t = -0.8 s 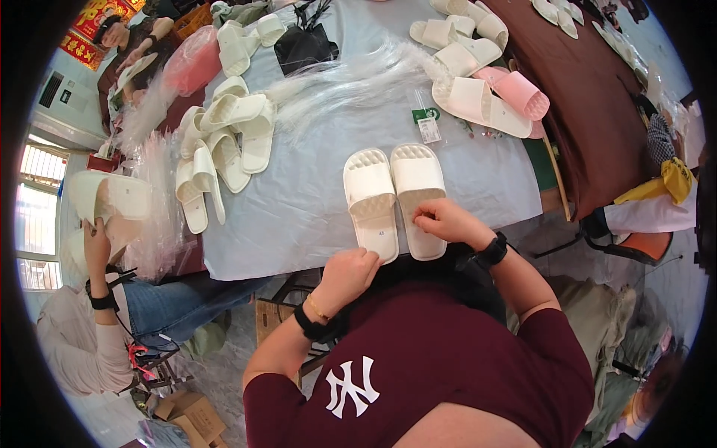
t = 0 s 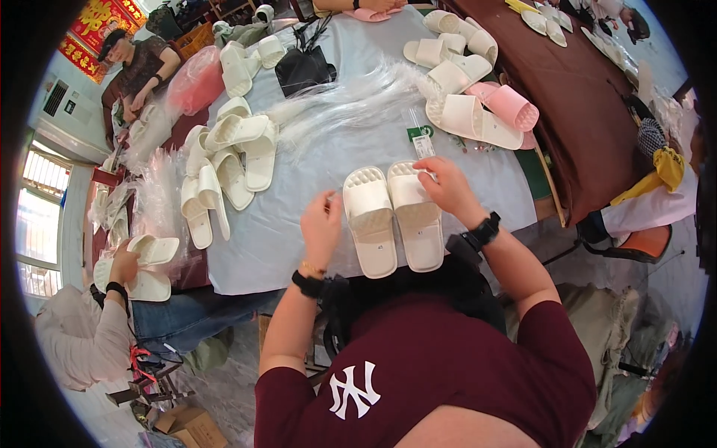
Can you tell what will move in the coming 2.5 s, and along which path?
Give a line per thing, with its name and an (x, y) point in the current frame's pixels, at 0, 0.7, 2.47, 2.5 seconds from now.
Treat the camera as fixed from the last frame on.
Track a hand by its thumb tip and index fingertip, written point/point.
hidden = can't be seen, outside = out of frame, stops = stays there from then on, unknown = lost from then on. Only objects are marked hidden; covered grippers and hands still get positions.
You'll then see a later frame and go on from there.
left hand: (341, 198)/(334, 191) (361, 163)/(360, 163) (379, 167)/(380, 168) (378, 167)/(380, 168)
right hand: (422, 175)/(417, 166) (393, 167)/(389, 156) (392, 168)/(391, 164) (392, 168)/(391, 164)

